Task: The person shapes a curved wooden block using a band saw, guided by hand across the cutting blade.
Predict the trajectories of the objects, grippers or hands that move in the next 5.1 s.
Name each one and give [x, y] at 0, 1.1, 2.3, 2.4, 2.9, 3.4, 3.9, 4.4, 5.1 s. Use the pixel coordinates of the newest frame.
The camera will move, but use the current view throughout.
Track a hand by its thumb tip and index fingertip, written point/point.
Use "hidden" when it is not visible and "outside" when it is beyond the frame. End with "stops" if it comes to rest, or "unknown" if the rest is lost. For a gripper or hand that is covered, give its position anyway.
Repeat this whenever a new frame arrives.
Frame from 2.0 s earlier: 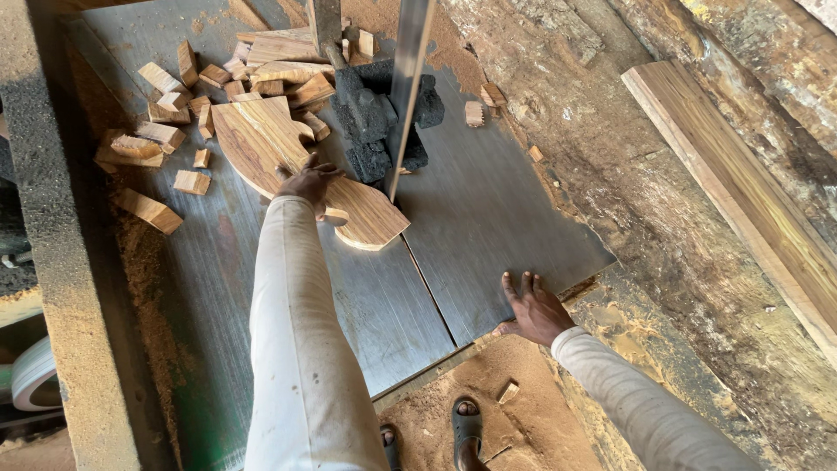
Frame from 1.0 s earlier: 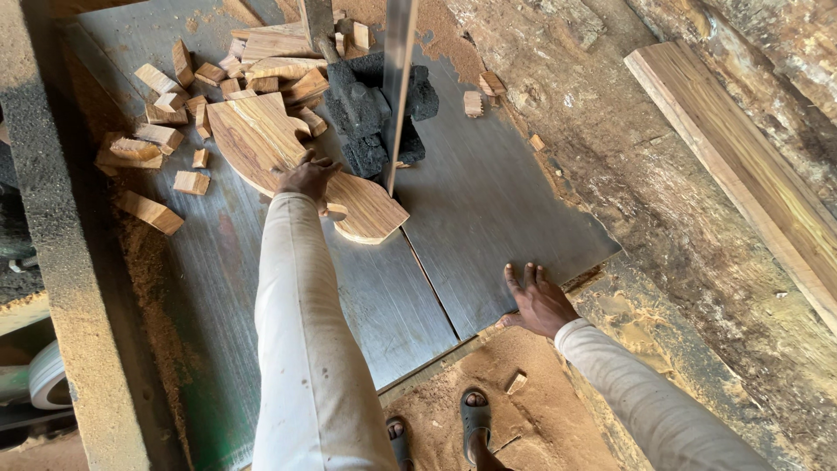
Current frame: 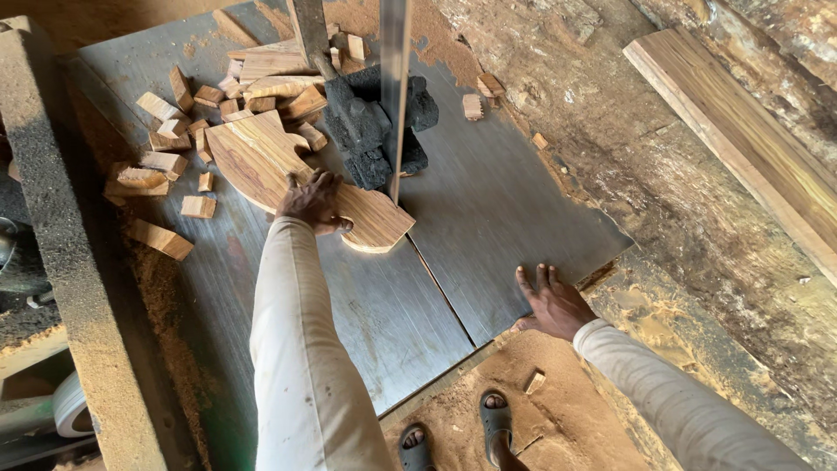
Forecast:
curved wooden block: [301, 183] [294, 198] [294, 205] [293, 206] [282, 198] [276, 218] [292, 235] [285, 227] [282, 229]
left hand: [353, 228]/[341, 176] [353, 232]/[335, 184] [356, 234]/[332, 185] [355, 235]/[331, 185] [346, 227]/[323, 180] [344, 240]/[317, 194] [366, 261]/[348, 211] [358, 253]/[341, 204] [355, 252]/[337, 204]

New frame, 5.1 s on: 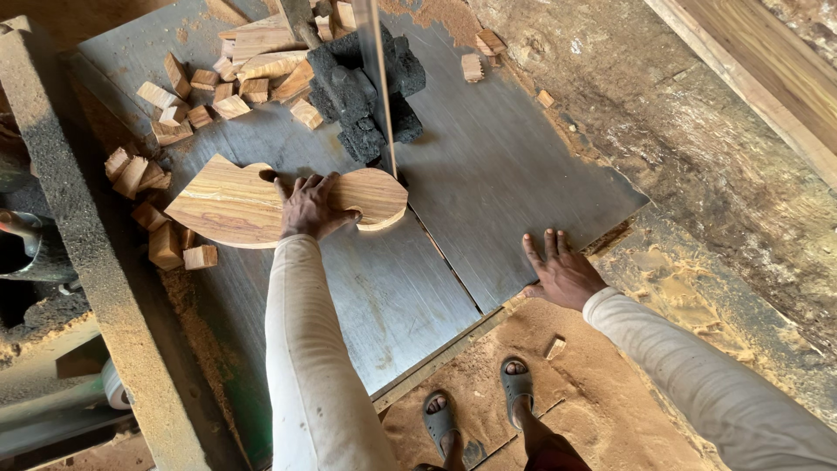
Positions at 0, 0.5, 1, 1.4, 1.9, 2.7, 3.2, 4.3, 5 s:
curved wooden block: [284, 204] [283, 205] [283, 203] [282, 202] [282, 204] [283, 204] [282, 206] [315, 262] [295, 314]
left hand: [359, 222]/[337, 174] [359, 222]/[336, 174] [358, 220]/[335, 173] [357, 219]/[334, 171] [358, 218]/[335, 174] [359, 213]/[332, 166] [356, 212]/[332, 170] [370, 309]/[365, 247] [350, 360]/[345, 298]
right hand: [524, 292]/[529, 236] [524, 295]/[530, 238] [524, 293]/[529, 237] [523, 294]/[528, 237] [524, 294]/[528, 238] [526, 291]/[531, 235] [525, 294]/[531, 237] [530, 280]/[534, 223] [530, 275]/[534, 220]

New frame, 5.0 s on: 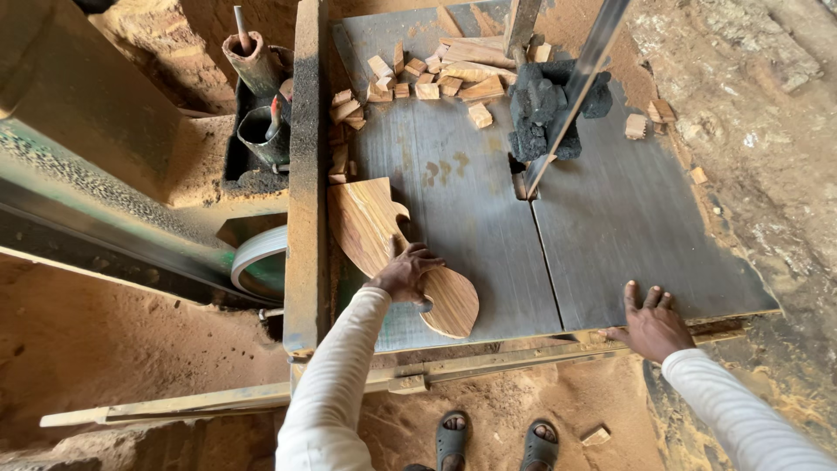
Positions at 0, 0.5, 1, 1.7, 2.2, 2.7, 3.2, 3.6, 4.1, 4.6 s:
curved wooden block: [396, 259] [409, 259] [426, 279] [429, 282] [429, 282] [423, 281] [435, 245] [439, 218] [429, 203] [423, 217]
small wooden cube offcut: [337, 179] [337, 179] [337, 179] [369, 178] [384, 158] stops
long wedge wood offcut: [339, 158] [339, 158] [339, 158] [407, 148] hidden hidden hidden hidden hidden hidden
left hand: [425, 309]/[445, 260] [441, 305]/[457, 261] [446, 335]/[480, 290] [359, 197]/[347, 178] [365, 169]/[347, 153] [427, 367]/[484, 306] [481, 297]/[492, 234] [496, 256]/[493, 210] [490, 233]/[477, 190] [493, 228]/[465, 190]

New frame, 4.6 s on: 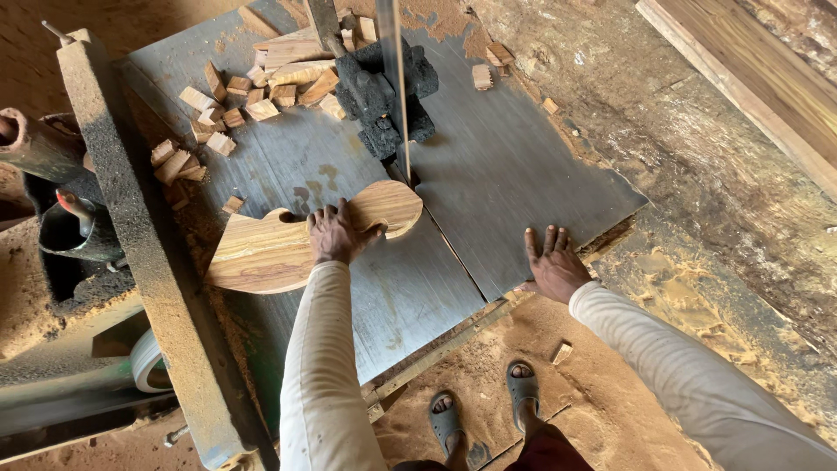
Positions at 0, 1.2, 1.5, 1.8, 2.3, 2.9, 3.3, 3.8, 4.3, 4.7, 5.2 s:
curved wooden block: [314, 242] [310, 240] [308, 241] [310, 240] [311, 245] [314, 251] [315, 253] [312, 255] stops
left hand: [384, 229]/[340, 200] [383, 220]/[334, 193] [382, 219]/[333, 194] [383, 220]/[332, 194] [383, 221]/[332, 196] [387, 220]/[331, 204] [388, 218]/[329, 203] [386, 220]/[329, 207] [384, 221]/[328, 209] [384, 220]/[325, 209] [385, 207]/[330, 213]

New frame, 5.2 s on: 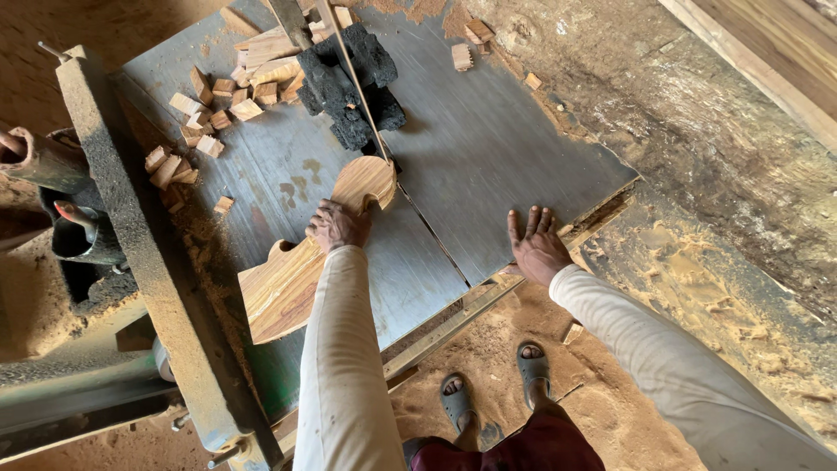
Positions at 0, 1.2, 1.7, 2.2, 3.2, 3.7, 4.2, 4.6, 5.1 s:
curved wooden block: [316, 254] [322, 256] [324, 256] [326, 258] [333, 256] [344, 260] stops
small square wood offcut: hidden hidden hidden hidden [396, 152] [396, 152] [442, 94] [485, 66] [485, 66]
left hand: [375, 196]/[323, 207] [376, 196]/[326, 213] [377, 198]/[328, 214] [375, 203]/[328, 217] [373, 197]/[320, 206] [386, 204]/[337, 211] [385, 206]/[335, 205] [389, 210]/[344, 198] [384, 209]/[344, 199]
right hand: [510, 267]/[517, 213] [505, 266]/[513, 207] [504, 266]/[513, 209] [503, 266]/[511, 209] [499, 257]/[517, 212] [414, 141]/[417, 140] [451, 117]/[454, 123] [373, 287]/[384, 219] [365, 274]/[379, 221]

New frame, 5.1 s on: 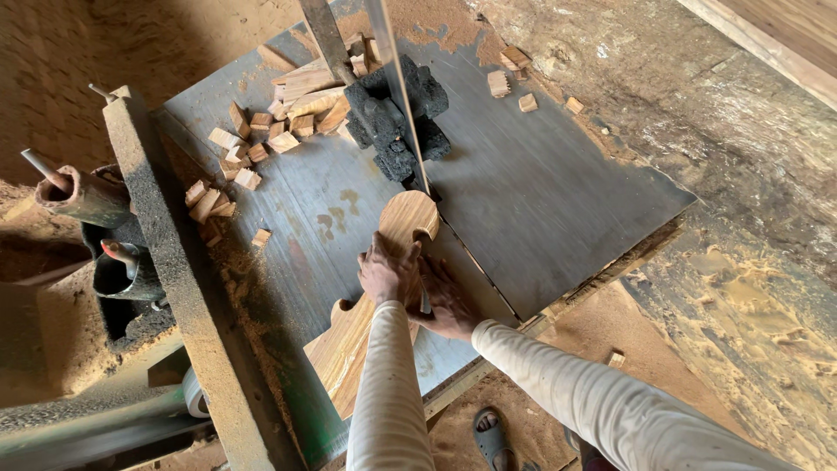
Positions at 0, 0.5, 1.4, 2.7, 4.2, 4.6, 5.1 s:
right hand: [402, 314]/[416, 258] [403, 297]/[418, 253] [411, 288]/[417, 255] [416, 282]/[418, 256] stops

